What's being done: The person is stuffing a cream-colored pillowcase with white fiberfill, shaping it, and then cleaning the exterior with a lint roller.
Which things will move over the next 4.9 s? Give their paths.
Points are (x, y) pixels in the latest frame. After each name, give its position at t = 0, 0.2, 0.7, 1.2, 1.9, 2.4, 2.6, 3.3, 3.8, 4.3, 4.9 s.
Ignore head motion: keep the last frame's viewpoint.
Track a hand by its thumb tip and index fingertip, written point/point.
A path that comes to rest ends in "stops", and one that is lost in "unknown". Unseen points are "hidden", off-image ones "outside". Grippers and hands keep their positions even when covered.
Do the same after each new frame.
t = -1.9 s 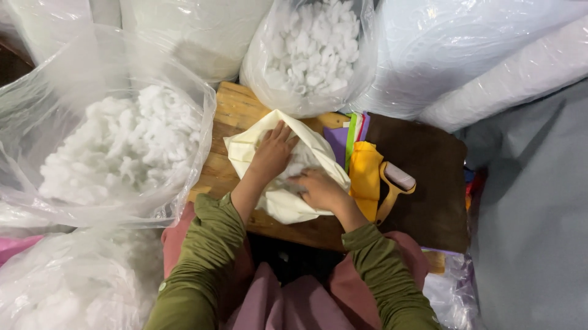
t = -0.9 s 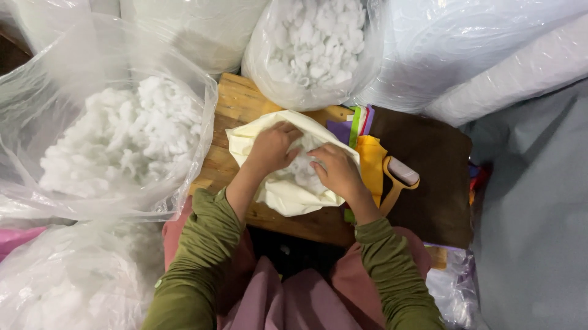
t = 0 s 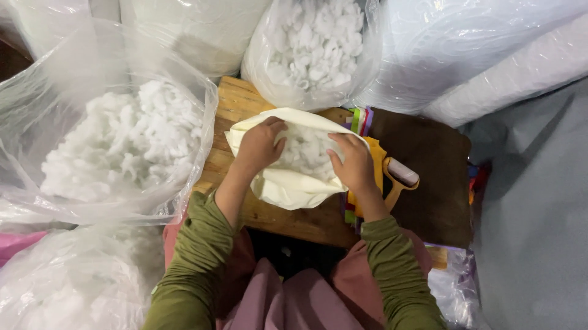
cream pillowcase: (298, 159) (297, 163) (292, 171) (296, 169) (300, 168) (313, 161) (302, 157) (284, 162) (281, 159) (294, 166) (289, 164)
left hand: (283, 142)/(285, 131) (262, 134)/(267, 130) (263, 173)/(271, 162) (295, 166)/(297, 153) (259, 153)/(244, 147) (274, 127)/(275, 124) (259, 122)/(265, 114) (244, 135)/(230, 113) (204, 114)/(211, 103) (234, 137)/(223, 117) (88, 169)/(73, 167)
right hand: (329, 152)/(328, 136) (310, 178)/(305, 166) (348, 154)/(344, 145) (328, 180)/(327, 166) (337, 185)/(353, 167) (371, 165)/(358, 160) (356, 156)/(344, 158) (345, 154)/(338, 150) (354, 155)/(341, 155) (365, 156)/(354, 155) (148, 148)/(142, 140)

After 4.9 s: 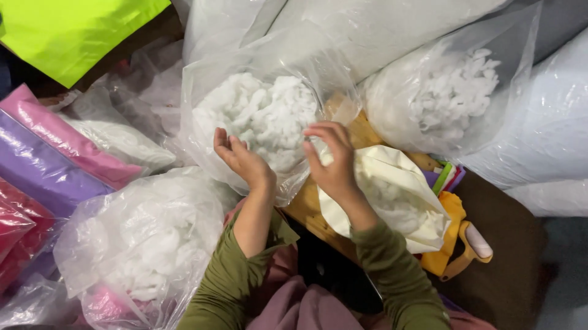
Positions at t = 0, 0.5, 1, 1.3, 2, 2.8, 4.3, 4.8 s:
cream pillowcase: (390, 198) (390, 198) (390, 198) (390, 198) (390, 198) (390, 198) (389, 184) (414, 200)
large clump of white fiberfill: hidden hidden (292, 129) (286, 111) (301, 119) (296, 114) (442, 209) (405, 176)
left hand: (233, 138)/(219, 131) (242, 122)/(226, 111) (274, 140)/(259, 129) (277, 144)/(270, 132) (251, 123)/(260, 114) (278, 116)/(278, 122) (396, 196)/(420, 166) (411, 175)/(416, 180)
right hand: (305, 141)/(304, 134) (241, 154)/(232, 142) (300, 177)/(297, 156) (281, 150)/(277, 105) (293, 143)/(303, 123) (306, 142)/(305, 122) (433, 210)/(435, 200) (394, 196)/(399, 187)

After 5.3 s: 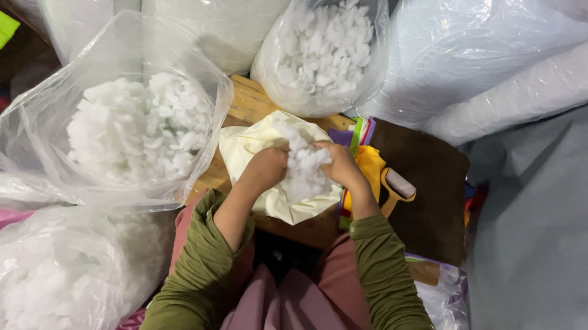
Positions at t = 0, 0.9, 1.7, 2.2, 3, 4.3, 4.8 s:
cream pillowcase: (280, 168) (280, 168) (280, 168) (280, 168) (280, 168) (280, 168) (299, 166)
large clump of white fiberfill: (305, 160) (297, 158) (302, 164) (301, 153) (302, 155) (284, 143) (249, 132)
left hand: (283, 166)/(283, 165) (271, 155)/(279, 113) (293, 163)/(298, 146) (277, 145)/(277, 137) (302, 164)/(299, 151) (288, 130)/(288, 120) (265, 117)/(266, 109)
right hand: (320, 168)/(310, 144) (314, 157)/(307, 124) (301, 156)/(301, 141) (331, 152)/(337, 139) (312, 161)/(310, 146) (314, 162)/(309, 158) (321, 160)/(320, 162)

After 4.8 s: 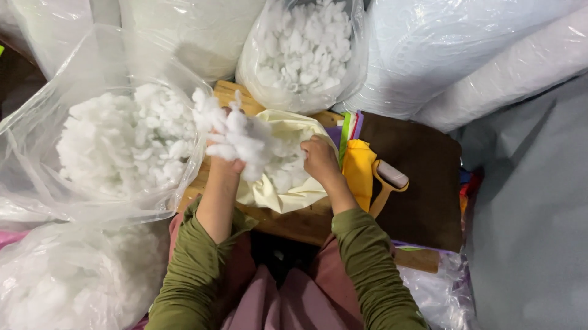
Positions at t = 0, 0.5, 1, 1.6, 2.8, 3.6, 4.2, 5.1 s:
cream pillowcase: (287, 163) (279, 168) (274, 169) stops
large clump of white fiberfill: (235, 134) (265, 136) (276, 145) (240, 125) (256, 126) (282, 155) (294, 154) hidden
left hand: (249, 118)/(250, 110) (264, 119)/(262, 115) (276, 136)/(275, 128) (245, 125)/(247, 117) (258, 139)/(266, 122) (281, 162)/(283, 126) (294, 149)/(296, 140) (233, 155)/(237, 155)
right hand: (310, 156)/(309, 158) (296, 160)/(298, 159) (279, 159)/(282, 153) (293, 149)/(292, 133) (294, 169)/(284, 146) (280, 159)/(278, 151) (289, 167)/(288, 151) (318, 183)/(322, 180)

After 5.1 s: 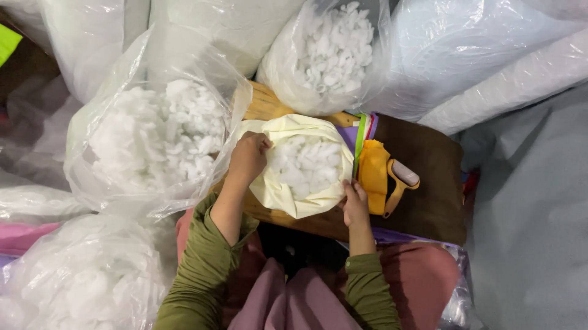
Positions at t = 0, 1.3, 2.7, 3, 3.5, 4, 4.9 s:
cream pillowcase: (298, 165) (339, 207) (320, 212) (324, 184) (305, 193) (307, 183) (305, 182)
left hand: (264, 150)/(268, 149) (280, 151)/(276, 140) (254, 169)/(258, 152) (241, 160)/(238, 141) (274, 179)/(255, 170) (227, 149)/(233, 138) (270, 174)/(278, 169)
right hand: (344, 178)/(345, 176) (420, 208)/(422, 192) (397, 182)/(382, 177) (391, 167)/(368, 163) (351, 187)/(372, 181) (379, 175)/(379, 162) (329, 193)/(334, 179)

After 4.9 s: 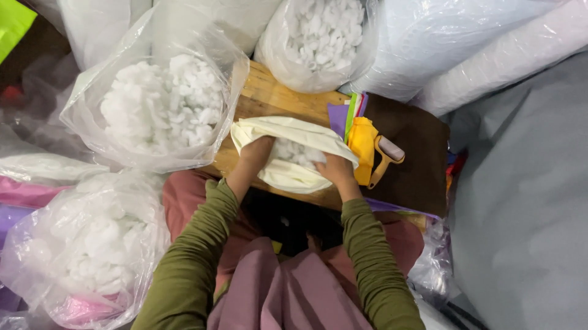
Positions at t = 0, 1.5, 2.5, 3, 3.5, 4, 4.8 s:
cream pillowcase: (294, 153) (283, 132) stops
small clump of white fiberfill: hidden hidden (252, 94) (278, 101) (258, 88) (291, 113) (291, 110)
left hand: (262, 145)/(270, 141) (171, 119)/(141, 91) (250, 111)/(256, 101) (262, 96)/(269, 104) (245, 99)/(253, 104) (281, 117)/(291, 116) (276, 85)/(292, 81)
right hand: (314, 162)/(320, 150) (167, 116)/(161, 112) (256, 113)/(259, 98) (295, 139)/(294, 137) (264, 146)/(272, 114) (281, 122)/(283, 98) (304, 123)/(303, 120)

